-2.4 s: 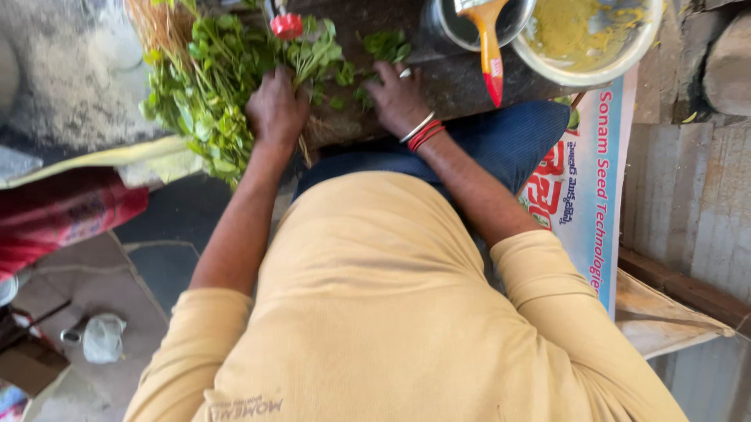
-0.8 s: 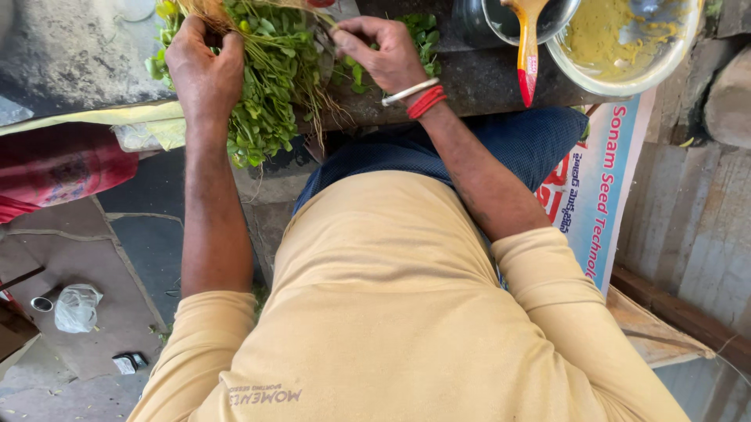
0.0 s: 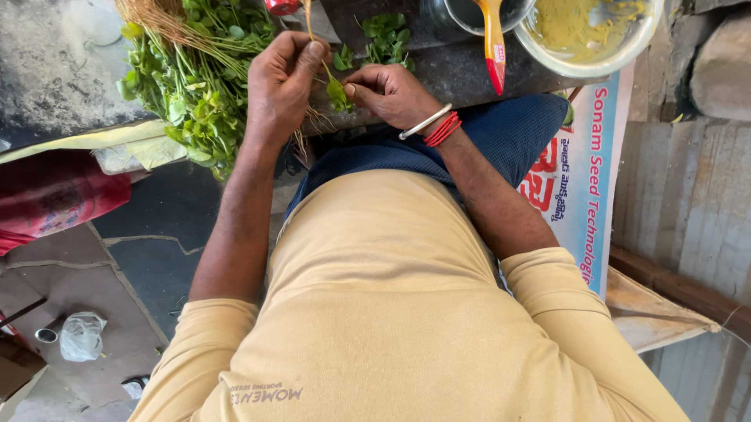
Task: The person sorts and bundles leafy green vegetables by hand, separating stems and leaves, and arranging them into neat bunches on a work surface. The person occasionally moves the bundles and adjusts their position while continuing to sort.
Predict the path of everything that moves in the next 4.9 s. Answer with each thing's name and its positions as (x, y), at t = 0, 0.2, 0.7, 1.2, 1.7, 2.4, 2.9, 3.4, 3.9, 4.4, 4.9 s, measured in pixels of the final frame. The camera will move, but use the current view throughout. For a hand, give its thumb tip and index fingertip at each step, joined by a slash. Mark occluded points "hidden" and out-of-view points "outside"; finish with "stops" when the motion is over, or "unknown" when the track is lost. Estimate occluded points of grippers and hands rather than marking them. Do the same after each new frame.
large bunch of leafy greens with roots: (194, 76) (194, 76) (194, 76) (194, 76) (194, 76) (194, 76) (194, 76) (193, 84) (209, 91) (210, 85) (203, 81)
single leafy sprig: (325, 68) (320, 60) (337, 54) (346, 44) (344, 30) (349, 26) hidden hidden hidden hidden hidden
left hand: (319, 48)/(325, 51) (300, 32)/(310, 36) (327, 28)/(329, 27) (326, 13)/(329, 17) outside/(325, 2) outside/(329, 1) (148, 46)/(144, 34) (212, 74)/(198, 76) (214, 52)/(197, 52) (183, 53)/(185, 63) (165, 46)/(167, 47)
right hand: (347, 88)/(340, 89) (364, 84)/(361, 82) (374, 66)/(368, 41) (373, 59)/(371, 56) (391, 40)/(384, 32) (383, 47)/(377, 51) (303, 68)/(303, 57) (227, 50)/(229, 37) (230, 50)/(218, 29) (251, 45)/(241, 31) (226, 50)/(211, 30)

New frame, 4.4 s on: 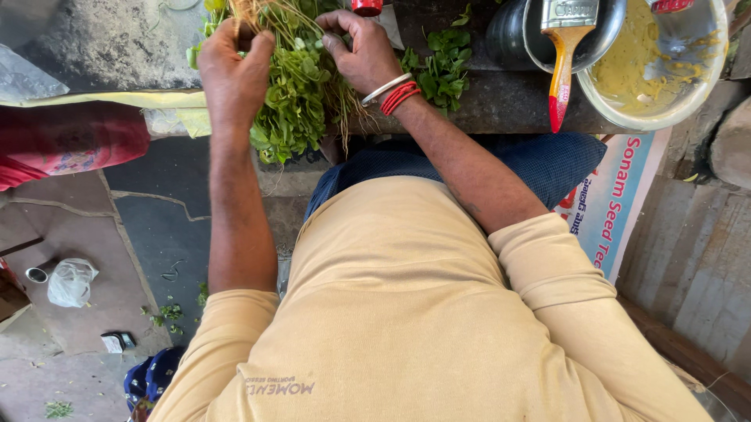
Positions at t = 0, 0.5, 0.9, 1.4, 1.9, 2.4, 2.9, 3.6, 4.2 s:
large bunch of leafy greens with roots: (285, 73) (279, 67) (281, 68) (281, 64) (268, 50) stops
small bundle of rooted leafy stems: hidden hidden hidden hidden (347, 34) (379, 58) (381, 58) (413, 58) (406, 51)
left hand: (264, 37)/(264, 46) (255, 28)/(255, 29) (278, 31)/(273, 28) (275, 35)/(272, 17) (356, 32)/(349, 38) (397, 47)/(398, 38) (393, 46)/(403, 39) (429, 40)/(433, 49) (417, 31)/(421, 36)
right hand: (327, 39)/(320, 24) (304, 40)/(294, 19) (299, 53)/(283, 38) (289, 52)/(276, 34) (409, 55)/(395, 37) (414, 83)/(408, 78) (451, 75)/(441, 70) (453, 75)/(450, 65) (423, 78)/(436, 61)

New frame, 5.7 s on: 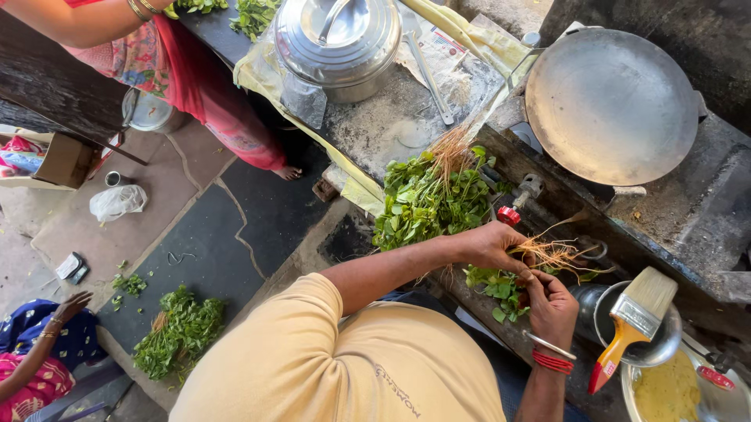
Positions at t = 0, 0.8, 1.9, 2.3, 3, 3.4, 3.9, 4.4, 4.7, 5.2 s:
small bundle of rooted leafy stems: (513, 260) (510, 230) (511, 250) (521, 251) (526, 262) (521, 256) (524, 253) (524, 260) (527, 268) (523, 260)
left hand: (526, 274)/(530, 261) (527, 239)/(522, 235) (536, 238)/(524, 246) (540, 239)/(531, 247) (556, 260)/(553, 253) (544, 243)/(540, 237) (547, 242)/(541, 235) (549, 253)/(539, 245) (548, 260)/(536, 254) (544, 250)/(533, 246)
right hand: (530, 274)/(525, 271) (536, 282)/(536, 274) (535, 288)/(550, 277) (522, 279)/(522, 274) (529, 283)/(523, 276) (535, 286)/(535, 282) (529, 283)/(540, 273) (521, 284)/(512, 278) (527, 286)/(516, 281) (529, 291)/(519, 285)

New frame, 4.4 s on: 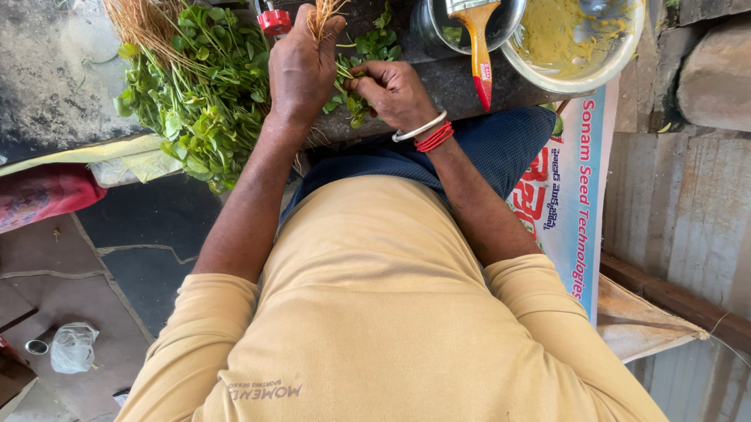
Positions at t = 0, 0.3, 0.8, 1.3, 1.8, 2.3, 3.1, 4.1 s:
small bundle of rooted leafy stems: (331, 56) (344, 60) (333, 55) (302, 40) (301, 45) (289, 41) (300, 51) (282, 37)
left hand: (340, 22)/(326, 23) (349, 30)/(336, 35) (336, 21)/(326, 28) (307, 12)/(303, 4) (305, 11)/(307, 6) (289, 3)/(291, 6) (305, 16)/(300, 9) (262, 1)/(283, 15)
right hand: (355, 83)/(345, 85) (364, 76)/(351, 83) (373, 75)/(361, 79) (381, 71)/(378, 45) (347, 106)/(332, 96) (367, 83)/(353, 83) (338, 92)/(328, 94) (373, 59)/(369, 35)

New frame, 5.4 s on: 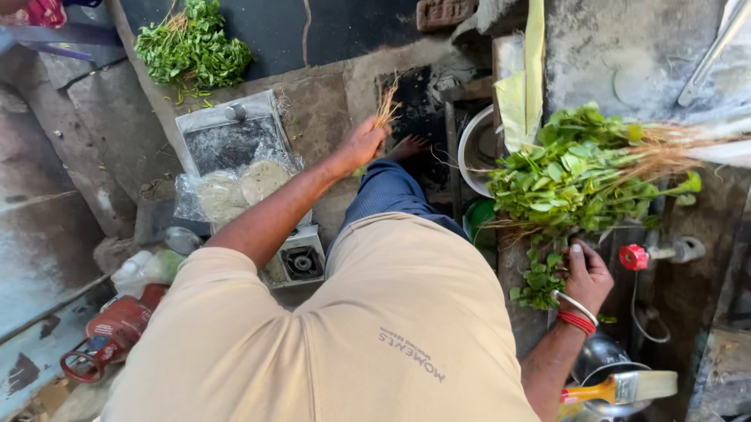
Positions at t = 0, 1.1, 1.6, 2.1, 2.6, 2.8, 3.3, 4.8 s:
large bunch of leafy greens with roots: (575, 173) (575, 173) (575, 173) (575, 173) (602, 212) (612, 216) (598, 203) (633, 209)
small bundle of rooted leafy stems: (379, 123) (65, 180) hidden hidden hidden hidden hidden hidden
left hand: (383, 132)/(388, 132) (180, 196)/(122, 182) (541, 165)/(526, 157) (640, 175)/(628, 161) (662, 192)/(647, 188) (666, 199)/(658, 194) (637, 195)/(656, 177) (630, 311)/(616, 299)
right hand: (577, 247)/(575, 241) (618, 252)/(615, 248) (572, 276)/(567, 271) (547, 266)/(546, 260) (578, 272)/(591, 262) (604, 236)/(642, 237) (603, 204)/(603, 203) (602, 327)/(604, 323)

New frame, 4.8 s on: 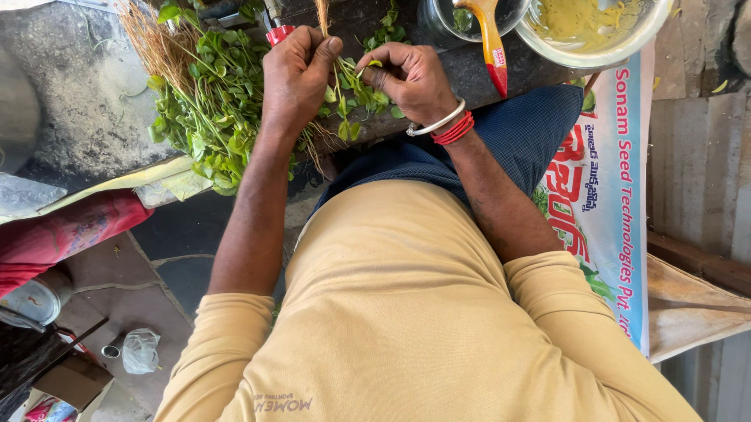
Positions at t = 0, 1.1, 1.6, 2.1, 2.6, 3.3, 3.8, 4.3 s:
leafy sprigs with a slim orange root: (332, 61) (325, 49) (313, 45) (315, 41) (334, 50) (318, 40) (329, 48) (312, 29)
left hand: (338, 41)/(333, 56) (321, 27)/(316, 45) (306, 19)/(305, 41) (315, 25)/(312, 47) (334, 36)/(330, 48) (317, 22)/(317, 38) (315, 27)/(315, 41) (301, 12)/(302, 25)
right hand: (363, 75)/(360, 72) (382, 68)/(381, 66) (386, 71)/(385, 46) (381, 80)/(382, 86) (367, 71)/(357, 72) (394, 75)/(391, 82) (369, 67)/(360, 72) (369, 79)/(370, 44)

